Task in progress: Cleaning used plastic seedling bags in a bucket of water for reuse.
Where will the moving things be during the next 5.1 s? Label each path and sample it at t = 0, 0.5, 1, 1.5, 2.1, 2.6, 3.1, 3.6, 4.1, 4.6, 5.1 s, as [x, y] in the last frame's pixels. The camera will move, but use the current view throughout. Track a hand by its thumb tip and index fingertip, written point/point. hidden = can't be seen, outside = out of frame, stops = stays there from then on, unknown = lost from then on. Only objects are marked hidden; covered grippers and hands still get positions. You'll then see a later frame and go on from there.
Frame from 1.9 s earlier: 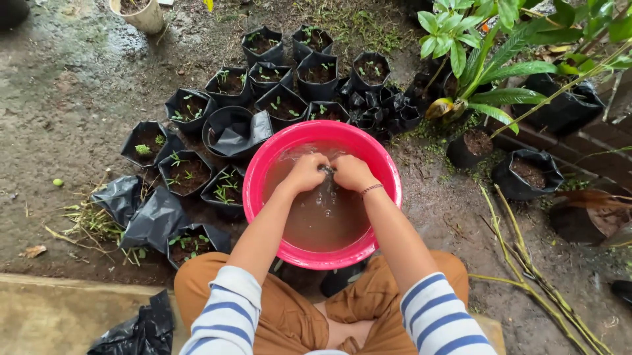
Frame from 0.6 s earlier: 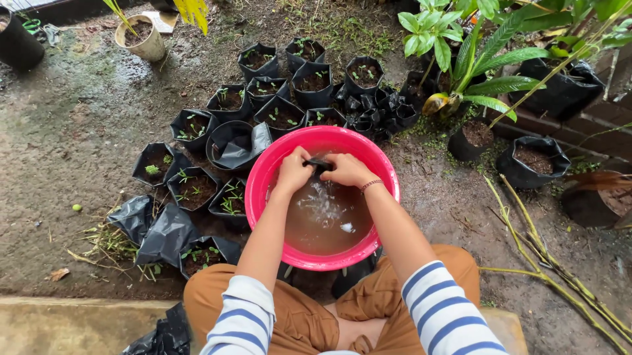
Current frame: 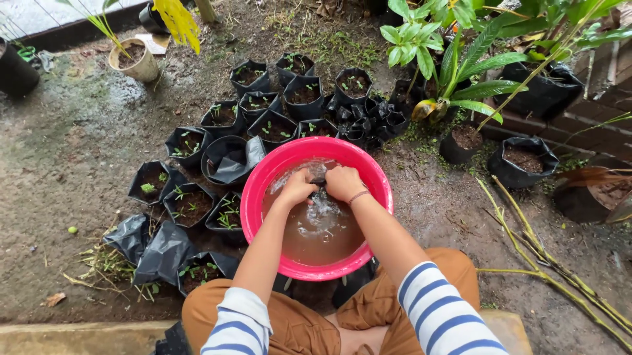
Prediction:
small black plastic seedling bag: [318, 180] [319, 181] [317, 182] [318, 185] [323, 154] [322, 162] [320, 160] [322, 165] [314, 171] [322, 184] [328, 176]
left hand: [317, 188]/[314, 180] [316, 181]/[314, 177] [317, 191]/[316, 176] [304, 183]/[304, 169] [313, 163]/[303, 164] [308, 167]/[311, 150] [310, 161]/[314, 155] [315, 164]/[314, 154] [305, 161]/[308, 152] [322, 198]/[323, 181] [330, 188]/[322, 168]
right hand: [329, 181]/[332, 182] [331, 181]/[334, 178] [325, 190]/[321, 182] [327, 188]/[319, 177] [335, 164]/[338, 147] [337, 164]/[323, 148] [325, 162]/[320, 140] [322, 158]/[320, 159] [314, 157]/[310, 162] [330, 193]/[327, 191] [336, 173]/[331, 173]

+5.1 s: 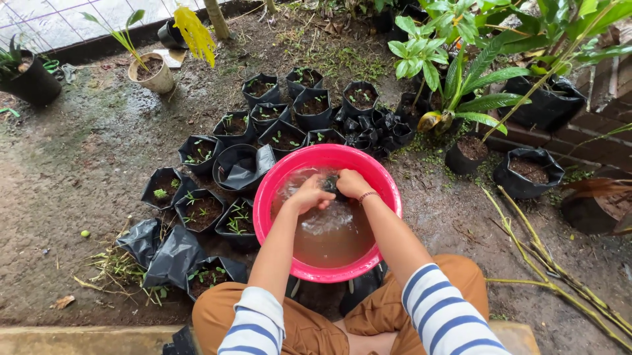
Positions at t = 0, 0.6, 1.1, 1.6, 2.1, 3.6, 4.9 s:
left hand: [335, 197]/[326, 177] [338, 194]/[330, 178] [323, 193]/[325, 176] [321, 196]/[315, 183] [318, 194]/[328, 188] [321, 183]/[318, 180] [310, 183]/[308, 182]
right hand: [340, 182]/[335, 183] [336, 180]/[333, 181] [332, 179]/[333, 176] [330, 176]/[328, 175] [331, 185]/[330, 183] [327, 186]/[330, 176] [332, 178]/[332, 175]

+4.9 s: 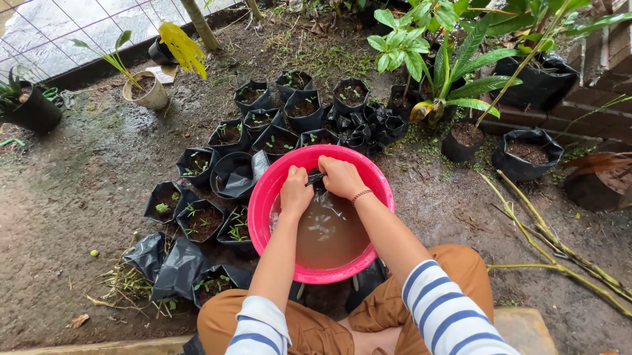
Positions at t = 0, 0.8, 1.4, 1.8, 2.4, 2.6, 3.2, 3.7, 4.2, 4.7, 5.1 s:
small black plastic seedling bag: [316, 178] [314, 178] [321, 185] [320, 183] [320, 166] [321, 170] [316, 171] [316, 174] [309, 177] [305, 167] [318, 165]
left hand: [306, 183]/[304, 183] [312, 182]/[307, 178] [311, 191]/[310, 192] [312, 194]/[311, 193] [305, 157]/[308, 167] [315, 162]/[308, 162] [307, 167]/[302, 158] [302, 167]/[299, 163] [290, 170]/[289, 168] [285, 170]/[283, 168] [307, 169]/[310, 164]
right hand: [327, 177]/[326, 173] [323, 186]/[322, 175] [328, 193]/[325, 185] [332, 185]/[327, 170] [333, 170]/[334, 166] [333, 172]/[331, 164] [333, 169]/[321, 159] [331, 166]/[329, 160] [328, 167]/[324, 167] [311, 174]/[322, 165] [321, 166]/[323, 160]

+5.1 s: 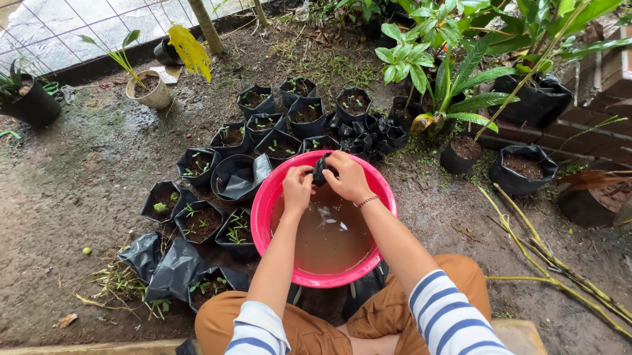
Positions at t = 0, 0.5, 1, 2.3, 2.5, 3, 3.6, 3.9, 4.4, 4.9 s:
left hand: [310, 174]/[312, 169] [321, 173]/[315, 171] [307, 174]/[305, 177] [304, 169]/[302, 166] [302, 168]/[301, 165] [301, 168]/[301, 167] [302, 170]/[301, 168] [296, 169]/[296, 167] [299, 168]/[295, 166] [332, 184]/[315, 163]
right hand: [323, 171]/[325, 166] [324, 166]/[328, 163] [330, 156]/[332, 157] [333, 156]/[333, 156] [332, 156]/[331, 157] [330, 157]/[331, 157] [334, 154]/[332, 162] [327, 177]/[325, 157] [328, 159]/[331, 164] [336, 151]/[334, 154]

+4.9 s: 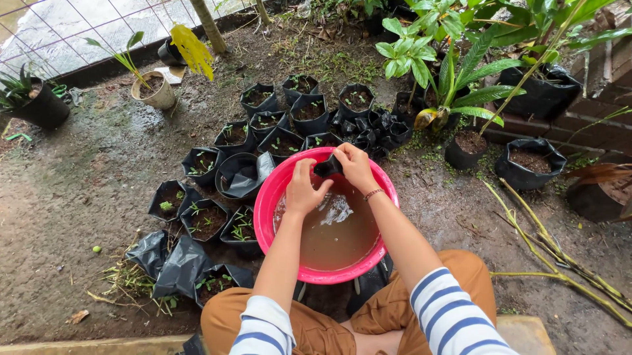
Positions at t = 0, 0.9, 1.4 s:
left hand: [333, 183]/[316, 163] [318, 179]/[316, 174] [310, 177]/[309, 178]
right hand: [337, 149]/[334, 153] [338, 163]/[333, 156] [343, 152]/[342, 147]

